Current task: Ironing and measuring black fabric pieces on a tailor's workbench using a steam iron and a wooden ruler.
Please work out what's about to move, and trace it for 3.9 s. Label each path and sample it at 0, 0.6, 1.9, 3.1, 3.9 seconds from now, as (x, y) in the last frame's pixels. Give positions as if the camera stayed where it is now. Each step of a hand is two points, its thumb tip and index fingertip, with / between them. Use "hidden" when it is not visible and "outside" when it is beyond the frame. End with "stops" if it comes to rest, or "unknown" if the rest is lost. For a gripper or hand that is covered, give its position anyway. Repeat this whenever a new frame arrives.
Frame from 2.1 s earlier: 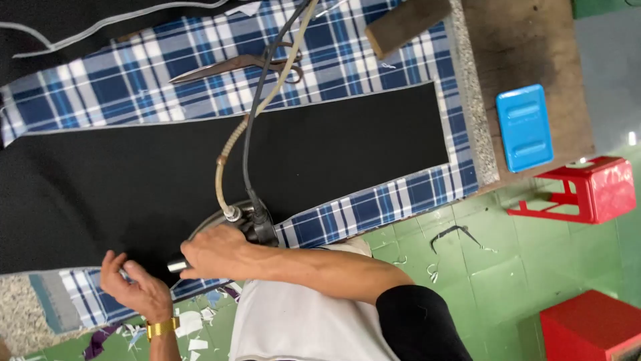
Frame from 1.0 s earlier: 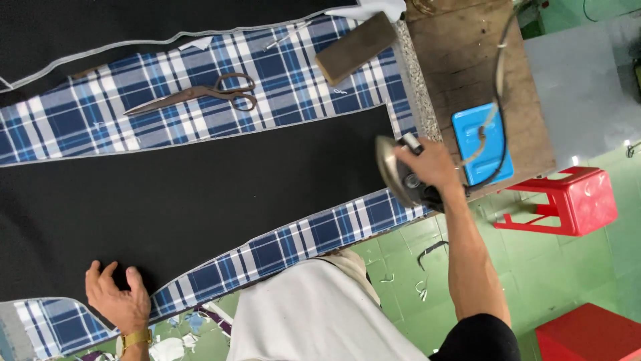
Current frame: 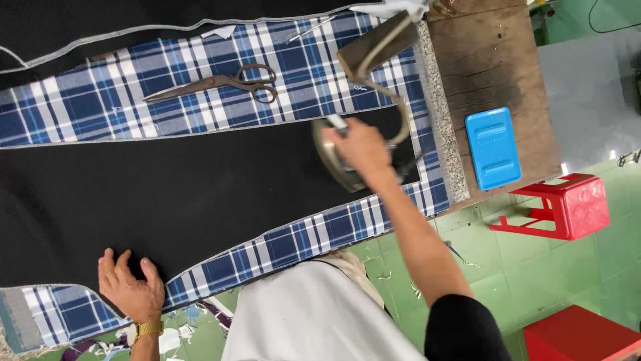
steam iron: (346, 155) (407, 155) (5, 261) (416, 151) (503, 141)
black fabric trouser panel: (165, 201) (140, 213) (118, 228) (177, 198) (187, 192)
left hand: (142, 259)/(127, 253) (140, 260)/(127, 252) outside (133, 252)/(129, 249) (162, 263)/(154, 259)
right hand: (325, 129)/(341, 135) (398, 126)/(420, 145) outside/(47, 265) (398, 123)/(409, 137) (509, 101)/(519, 133)

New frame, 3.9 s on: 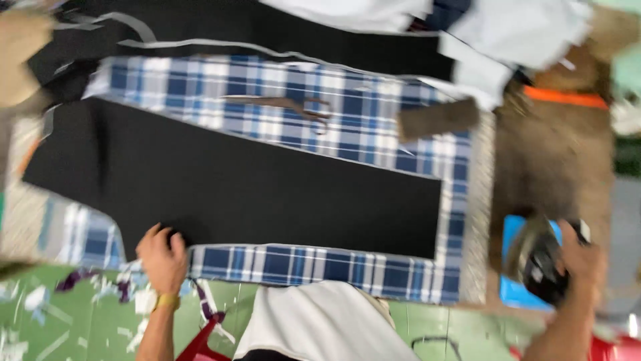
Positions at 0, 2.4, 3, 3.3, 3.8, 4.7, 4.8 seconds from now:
black fabric trouser panel: (220, 186) (119, 158) (162, 204) (133, 194) stops
large tailor's scissors: (285, 103) (285, 103) (285, 103) (285, 103) (285, 103) (348, 226) (338, 241)
left hand: (175, 236)/(170, 229) outside (106, 275)/(107, 261) (163, 222)/(153, 207) (214, 212)/(205, 192) stops
right hand: (560, 223)/(562, 260) (317, 152)/(293, 149) (329, 229)/(317, 219) (320, 201)/(311, 191) (314, 141)/(308, 130) (352, 245)/(348, 242) (343, 258)/(337, 250)

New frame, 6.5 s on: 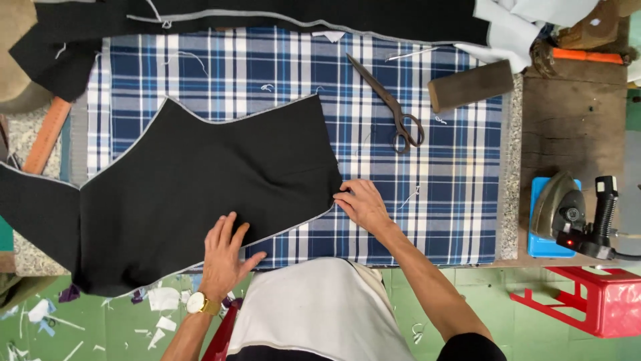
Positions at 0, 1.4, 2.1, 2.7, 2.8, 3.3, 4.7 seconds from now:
steam iron: (569, 214) (569, 214) (569, 214) (569, 214) (569, 214) (569, 214) (468, 221)
black fabric trouser panel: (185, 196) (229, 189) stops
left hand: (263, 253)/(246, 226) (262, 179)/(251, 158) (256, 194)/(239, 172) (354, 195)/(346, 164) stops
right hand: (336, 200)/(335, 197) (353, 204)/(361, 189) (452, 216)/(471, 204) (387, 168)/(401, 144) (385, 161)/(401, 135) (547, 183)/(584, 167) (455, 207)/(470, 205)

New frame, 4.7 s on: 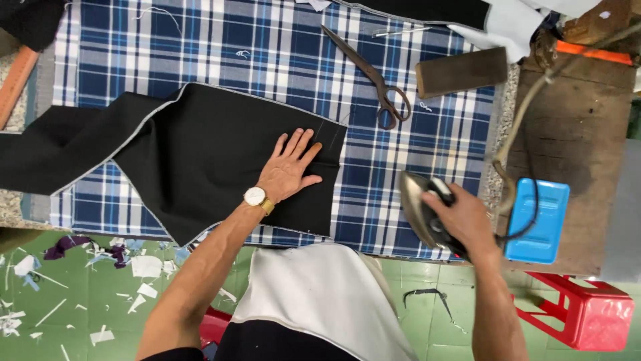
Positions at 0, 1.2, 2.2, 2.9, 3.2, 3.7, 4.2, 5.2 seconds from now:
steam iron: (437, 214) (394, 193) (355, 173) (362, 172) (369, 175) (339, 169) (351, 171) (321, 168)
left hand: (322, 180)/(320, 144) (307, 178)/(306, 141) (297, 185)/(296, 138) (291, 177)/(286, 135) (297, 181)/(296, 134) (283, 177)/(276, 132) (288, 180)/(289, 135) (296, 78)/(296, 50)
right hand: (421, 196)/(439, 197) (369, 180)/(389, 177) (326, 181)/(342, 175) (334, 180)/(350, 175) (340, 180)/(356, 176) (306, 178)/(322, 168) (321, 180)/(336, 173) (277, 180)/(293, 174)

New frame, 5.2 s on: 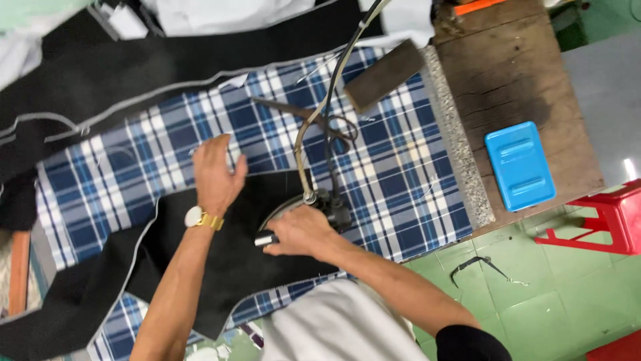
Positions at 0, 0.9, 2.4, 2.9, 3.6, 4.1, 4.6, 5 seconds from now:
steam iron: (301, 219) (297, 223) (423, 194) (423, 179) (421, 164) stops
black fabric trouser panel: (185, 263) (185, 263) (185, 263) (185, 263) (192, 260) (176, 274) (113, 223) (168, 252)
dark rectangular pressing block: (385, 76) (354, 73) (305, 219) (305, 220) (117, 176) stops
left hand: (244, 156)/(232, 136) (336, 104)/(340, 65) (296, 238)/(301, 214) (293, 238)/(298, 213) (156, 216)/(152, 195) (148, 247)/(143, 230) outside (152, 328)/(153, 316)
right hand: (266, 251)/(278, 236) (267, 252)/(276, 236) (398, 182)/(421, 182) (398, 160)/(421, 165) (384, 143)/(386, 137) (298, 184)/(294, 176) (273, 176)/(254, 172) (320, 229)/(311, 228)

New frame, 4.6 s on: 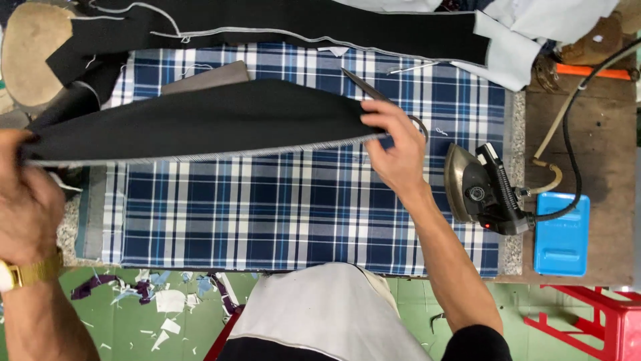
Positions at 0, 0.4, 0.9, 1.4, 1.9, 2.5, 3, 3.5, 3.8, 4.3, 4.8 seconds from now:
black fabric trouser panel: (205, 120) (214, 177) (214, 187) (214, 187) (214, 187) (214, 187) (214, 187) (214, 187) (214, 187) (214, 187) (228, 195)
left hand: (29, 169)/(37, 135) (178, 236)/(181, 227) (278, 188)/(275, 171) (337, 173)/(338, 149) (311, 194)/(304, 168) (318, 216)/(308, 171) (351, 172)/(351, 147) (328, 159)/(326, 132) (331, 202)/(330, 172) (327, 209)/(326, 176) (135, 158)/(124, 144)
right hand: (373, 134)/(362, 122) (364, 211)/(357, 206) (313, 226)/(308, 216) (352, 200)/(353, 185) (423, 118)/(422, 121) (323, 220)/(326, 193) (307, 234)/(303, 209) (337, 219)/(343, 195) (336, 206)/(346, 181) (331, 214)/(338, 183) (334, 217)/(340, 186)

